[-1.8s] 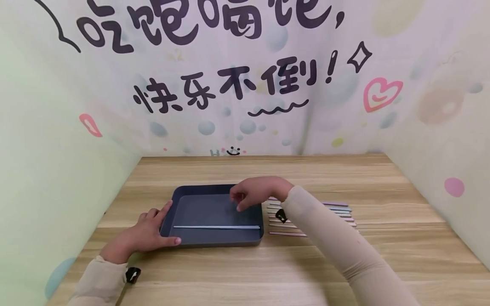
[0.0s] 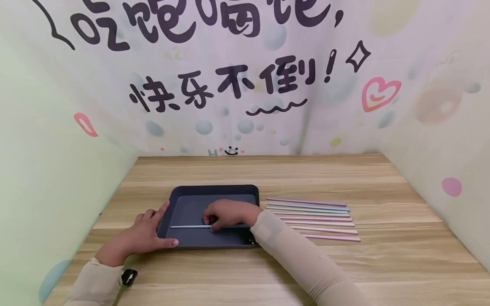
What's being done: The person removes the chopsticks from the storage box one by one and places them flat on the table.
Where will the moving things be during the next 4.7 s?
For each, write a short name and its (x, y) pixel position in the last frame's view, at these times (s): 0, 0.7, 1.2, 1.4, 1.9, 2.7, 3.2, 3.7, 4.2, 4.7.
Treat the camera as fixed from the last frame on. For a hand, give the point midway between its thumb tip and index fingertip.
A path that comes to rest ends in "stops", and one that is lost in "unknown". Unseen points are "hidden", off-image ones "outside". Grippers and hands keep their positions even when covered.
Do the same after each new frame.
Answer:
light blue chopstick: (214, 226) (213, 225) (211, 222) (210, 221) (209, 216) (218, 193) (257, 189) (293, 193) (298, 194) (302, 195)
right hand: (209, 227) (210, 226) (210, 222) (210, 221) (207, 216) (218, 194) (255, 189) (289, 192) (297, 193) (297, 195)

